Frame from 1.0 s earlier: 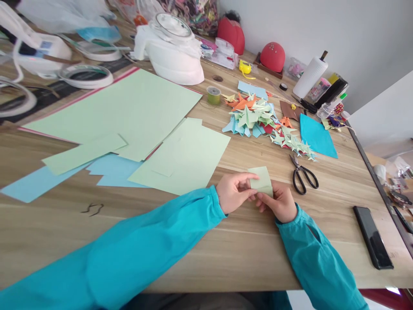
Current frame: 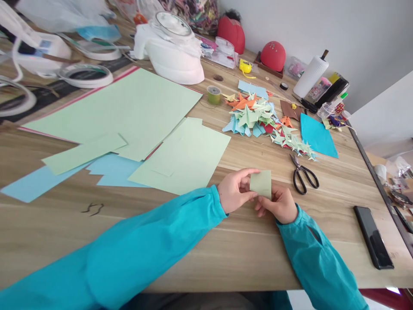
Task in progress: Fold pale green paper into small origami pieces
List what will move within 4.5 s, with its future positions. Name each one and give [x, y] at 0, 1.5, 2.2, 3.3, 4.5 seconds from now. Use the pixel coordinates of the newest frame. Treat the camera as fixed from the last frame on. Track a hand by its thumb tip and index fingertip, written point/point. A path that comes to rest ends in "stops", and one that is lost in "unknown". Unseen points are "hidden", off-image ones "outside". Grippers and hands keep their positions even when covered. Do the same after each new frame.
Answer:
left hand: [259, 196]/[261, 172] [260, 193]/[257, 167] [257, 189]/[260, 191] [254, 190]/[254, 193] [250, 185]/[253, 191]
right hand: [255, 199]/[256, 200] [259, 193]/[260, 196] [264, 193]/[266, 200] [267, 193]/[257, 194] [269, 193]/[258, 192]

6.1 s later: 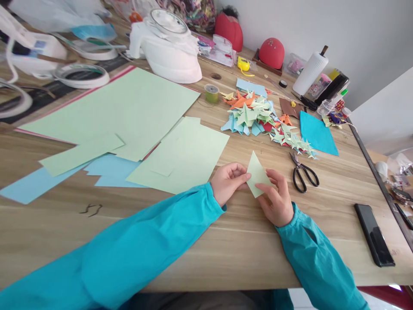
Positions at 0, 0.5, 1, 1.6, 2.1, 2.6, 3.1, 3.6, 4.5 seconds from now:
left hand: [256, 175]/[247, 175] [262, 184]/[258, 182] [259, 192]/[255, 168] [262, 188]/[253, 188] [262, 188]/[262, 183] [261, 193]/[263, 183] [264, 190]/[262, 189] [267, 193]/[255, 204] [264, 186]/[255, 197]
right hand: [261, 193]/[255, 188] [262, 187]/[263, 190] [265, 186]/[270, 184] [261, 186]/[261, 182] [261, 188]/[262, 186] [263, 186]/[264, 189] [263, 187]/[264, 190] [260, 190]/[260, 191] [259, 188]/[260, 196]

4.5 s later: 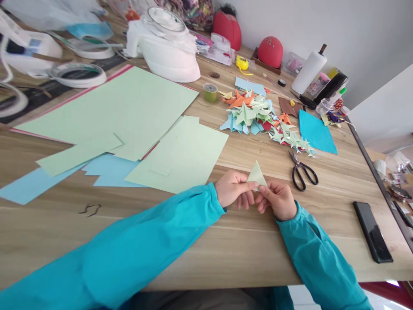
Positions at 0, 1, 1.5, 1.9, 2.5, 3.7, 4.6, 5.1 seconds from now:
small pale green origami paper: [257, 176] [257, 179] [256, 185] [256, 188] [252, 183] [253, 183] [259, 181] [263, 182]
left hand: [264, 184]/[255, 196] [262, 191]/[253, 198] [258, 200]/[252, 206] [257, 204]/[250, 211] [254, 196]/[245, 203] [251, 200]/[247, 207] [251, 194]/[246, 199] [255, 193]/[250, 199]
right hand: [259, 187]/[260, 194] [257, 191]/[256, 199] [256, 196]/[253, 203] [252, 204]/[255, 211] [263, 204]/[265, 212] [260, 201]/[264, 212] [269, 197]/[272, 207] [273, 194]/[276, 203]

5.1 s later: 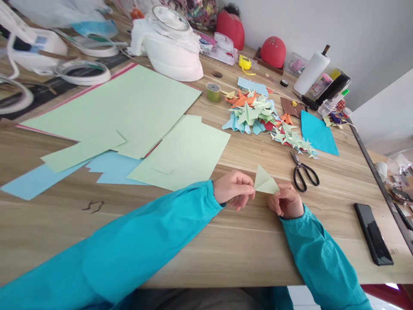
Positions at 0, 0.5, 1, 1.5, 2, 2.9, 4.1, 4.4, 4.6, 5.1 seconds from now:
small pale green origami paper: [265, 182] [263, 183] [263, 183] [260, 176] [259, 174] [259, 181] [258, 189] [257, 192] stops
left hand: [256, 193]/[251, 199] [262, 196]/[253, 203] [264, 197]/[254, 203] [262, 188]/[252, 194] [262, 186]/[254, 192] [266, 195]/[261, 198] [263, 181]/[263, 175] [265, 190]/[268, 180] [264, 189]/[267, 181] [264, 184]/[267, 180]
right hand: [274, 194]/[277, 203] [259, 196]/[259, 202] [258, 195]/[260, 200] [266, 184]/[275, 194] [274, 179]/[275, 189] [262, 189]/[262, 196] [261, 190]/[260, 183] [254, 196]/[260, 189] [254, 195]/[260, 189] [258, 192]/[260, 189]

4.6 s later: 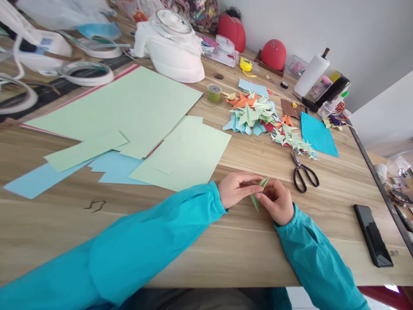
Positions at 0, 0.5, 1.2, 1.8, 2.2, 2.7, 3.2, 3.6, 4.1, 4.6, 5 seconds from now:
small pale green origami paper: [257, 193] [257, 193] [257, 193] [257, 192] [258, 191] [259, 190] [260, 190] stops
left hand: [264, 189]/[268, 182] [264, 185]/[267, 180] [264, 186]/[267, 180] [264, 186]/[265, 179] [261, 181]/[266, 180] [263, 191]/[267, 181] [263, 188]/[265, 182] [263, 186]/[265, 179] [264, 198]/[266, 180] [264, 197]/[265, 176] [262, 195]/[266, 181]
right hand: [254, 195]/[260, 190] [258, 192]/[261, 190] [256, 194]/[259, 190] [256, 195]/[260, 192] [260, 191]/[260, 190] [264, 187]/[262, 190] [266, 186]/[263, 194] [267, 185]/[265, 194] [271, 183]/[269, 192] stops

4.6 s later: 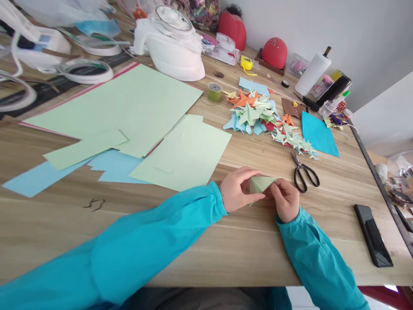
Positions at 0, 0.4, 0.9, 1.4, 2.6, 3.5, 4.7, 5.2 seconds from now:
small pale green origami paper: [261, 184] [261, 186] [261, 189] [258, 191] [257, 196] [258, 189] [257, 201] [258, 198]
left hand: [265, 197]/[265, 175] [263, 194]/[266, 180] [263, 196]/[266, 182] [255, 185]/[264, 177] [265, 185]/[267, 185] [265, 185]/[266, 185] [264, 196]/[257, 200] [260, 201]/[259, 200]
right hand: [270, 183]/[268, 192] [271, 183]/[268, 189] [267, 184]/[265, 192] [267, 185]/[264, 184] [270, 196]/[260, 189] [267, 189]/[263, 188] [263, 191]/[261, 198] [262, 190]/[262, 192]

